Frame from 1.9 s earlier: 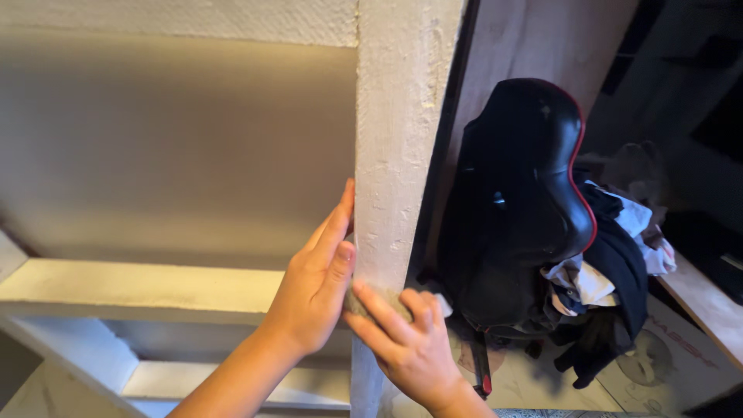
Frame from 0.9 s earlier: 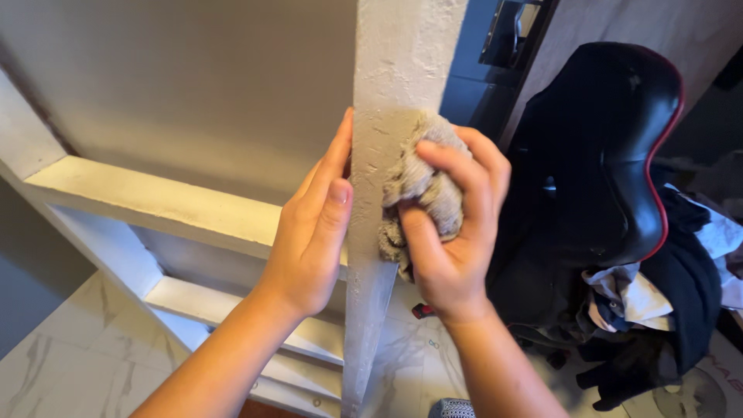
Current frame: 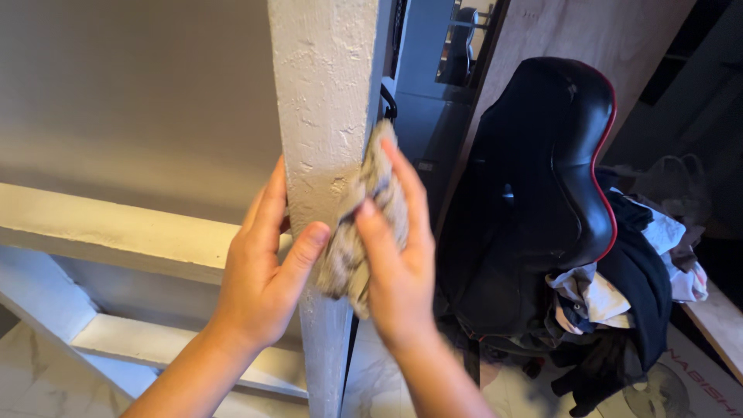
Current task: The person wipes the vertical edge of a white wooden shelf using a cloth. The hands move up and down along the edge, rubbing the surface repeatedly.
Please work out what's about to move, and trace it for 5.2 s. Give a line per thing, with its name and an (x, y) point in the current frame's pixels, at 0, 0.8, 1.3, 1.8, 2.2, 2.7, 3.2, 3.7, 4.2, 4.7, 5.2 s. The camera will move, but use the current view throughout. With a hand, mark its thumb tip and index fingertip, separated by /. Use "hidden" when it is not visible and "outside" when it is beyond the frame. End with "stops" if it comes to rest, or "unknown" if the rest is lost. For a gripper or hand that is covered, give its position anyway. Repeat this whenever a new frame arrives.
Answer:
gray cleaning cloth: (369, 221) (364, 227) (364, 276) (384, 261) (385, 281) (370, 285) (362, 273) (348, 238) (345, 267) (351, 267) (355, 268)
left hand: (324, 226)/(290, 151) (317, 201)/(297, 143) (346, 252)/(284, 188) (359, 291)/(305, 269) (361, 289)/(333, 260) (335, 288)/(303, 273) (332, 289)/(312, 261) (339, 332)/(294, 258) (344, 349)/(300, 261) (347, 347)/(302, 259) (349, 336)/(306, 259)
right hand: (366, 217)/(385, 160) (370, 224)/(381, 171) (361, 277)/(376, 226) (385, 267)/(389, 225) (381, 291)/(393, 253) (361, 287)/(370, 248) (363, 280)/(363, 245) (349, 242)/(358, 216) (345, 278)/(351, 254) (351, 275)/(355, 246) (355, 279)/(359, 249)

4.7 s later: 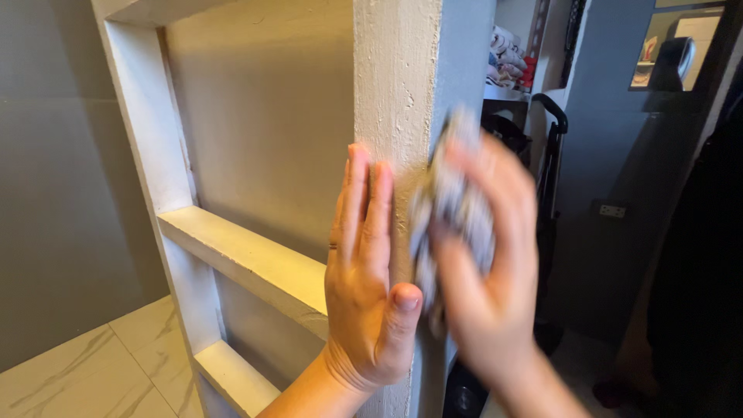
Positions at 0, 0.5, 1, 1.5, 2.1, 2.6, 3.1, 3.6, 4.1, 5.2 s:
gray cleaning cloth: (450, 215) (459, 233) (450, 278) (445, 251) (440, 207) (427, 200) (444, 219) (443, 187) (447, 185) (468, 138)
left hand: (407, 287)/(374, 164) (418, 282)/(380, 164) (412, 273)/(382, 173) (413, 269)/(382, 175) (411, 283)/(380, 199) (383, 253)/(366, 181) (434, 171)/(367, 120) (444, 118)/(377, 114) (444, 119)/(359, 123) (439, 183)/(349, 118)
right hand: (451, 239)/(458, 167) (457, 261)/(468, 192) (440, 297)/(441, 230) (447, 270)/(447, 201) (432, 263)/(416, 203) (418, 264)/(404, 208) (426, 244)/(438, 188) (455, 185)/(476, 124) (457, 178)/(475, 120) (466, 136)/(489, 65)

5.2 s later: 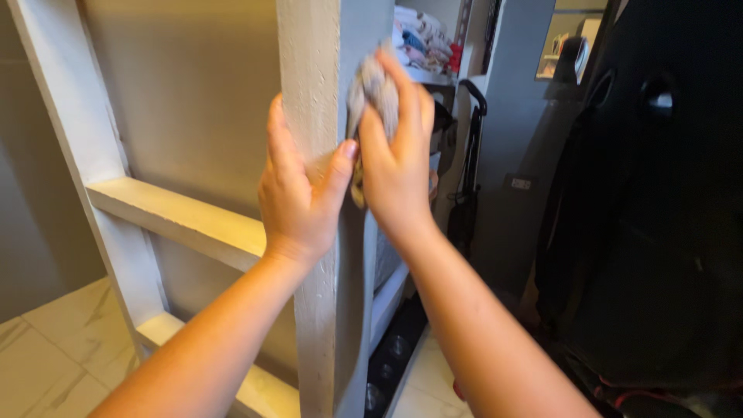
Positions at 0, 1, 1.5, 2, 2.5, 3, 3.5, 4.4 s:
gray cleaning cloth: (373, 116) (378, 90) (384, 129) (384, 62) (378, 143) (369, 168) (367, 234) (370, 227)
left hand: (350, 149)/(280, 96) (353, 142)/(282, 82) (353, 144)/(302, 65) (352, 77)/outside (354, 83)/outside (354, 83)/outside (355, 80)/outside (359, 99)/outside
right hand: (372, 114)/(384, 61) (381, 96)/(384, 33) (387, 123)/(394, 73) (380, 60)/(396, 7) (380, 133)/(394, 96) (363, 172)/(382, 125) (371, 236)/(381, 191) (368, 218)/(380, 167)

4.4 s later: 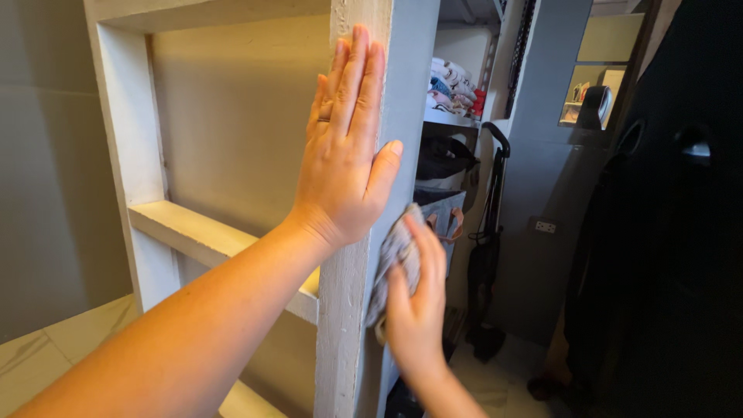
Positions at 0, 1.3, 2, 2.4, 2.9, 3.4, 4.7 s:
gray cleaning cloth: (396, 265) (409, 239) (397, 279) (394, 276) (406, 280) (409, 262) (408, 246)
left hand: (394, 144)/(367, 53) (388, 206)/(368, 132) (385, 209)/(365, 137) (383, 213)/(363, 141) (382, 214)/(365, 144) (385, 215)/(366, 142) (378, 218)/(358, 150)
right hand: (395, 256)/(409, 207) (410, 226)/(424, 182) (401, 270)/(412, 223) (395, 272)/(409, 222) (407, 280)/(418, 234) (407, 265)/(420, 222) (409, 245)/(420, 205)

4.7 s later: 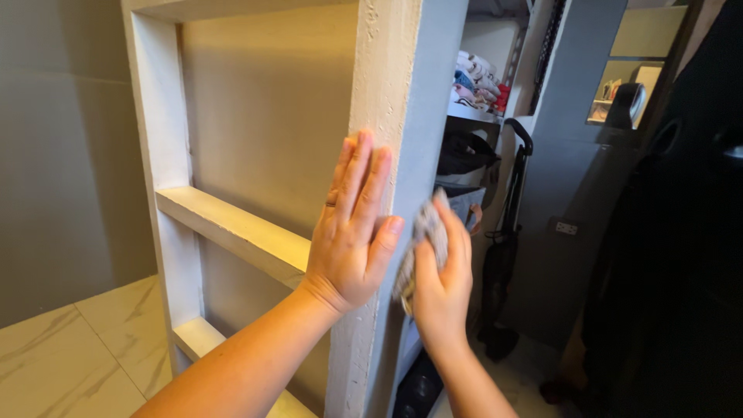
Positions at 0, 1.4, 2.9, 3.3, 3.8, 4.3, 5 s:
gray cleaning cloth: (423, 246) (404, 248) (343, 224) (350, 226) (362, 220) (358, 192) (339, 250)
left hand: (396, 220)/(380, 154) (375, 283)/(366, 221) (366, 269)/(367, 221) (368, 264)/(372, 217) (376, 265)/(378, 205) (371, 250)/(378, 199) (378, 284)/(375, 236)
right hand: (424, 245)/(437, 207) (400, 261)/(416, 210) (384, 132)/(446, 90) (388, 133)/(448, 92) (426, 152)/(449, 113) (409, 286)/(405, 243) (387, 295)/(393, 235)

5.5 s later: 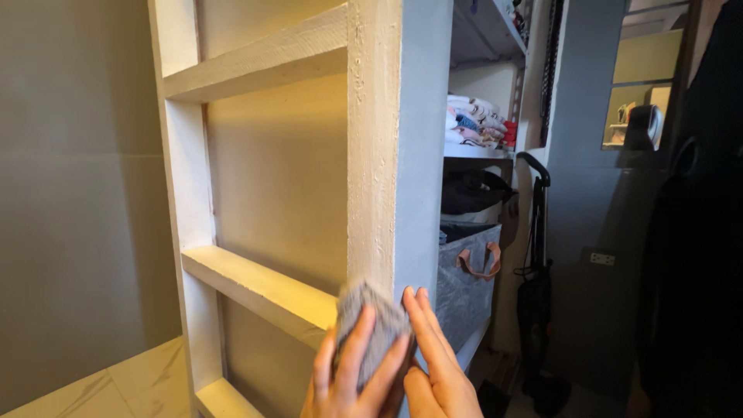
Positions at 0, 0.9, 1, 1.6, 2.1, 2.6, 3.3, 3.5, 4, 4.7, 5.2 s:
gray cleaning cloth: (371, 331) (358, 247) (361, 279) (409, 265) (400, 310) (390, 367) (406, 331) (408, 386) (424, 339) (436, 325) (429, 327)
left hand: (402, 356)/(409, 325) (397, 288)/(381, 229) (395, 324)/(387, 271) (381, 268)/(349, 231) (389, 247)/(375, 262) (408, 261)/(381, 234) (386, 317)/(351, 289) (397, 342)/(369, 301) (391, 340)/(355, 322) (391, 333)/(366, 308) (390, 339)/(367, 313)
right hand: (420, 365)/(410, 297) (416, 374)/(413, 291) (412, 373)/(410, 291) (399, 320)/(421, 272) (391, 334)/(431, 293) (383, 371)/(413, 323) (414, 344)/(427, 297) (411, 382)/(424, 337) (425, 338)/(434, 301) (432, 304)/(434, 280) (429, 324)/(439, 295)

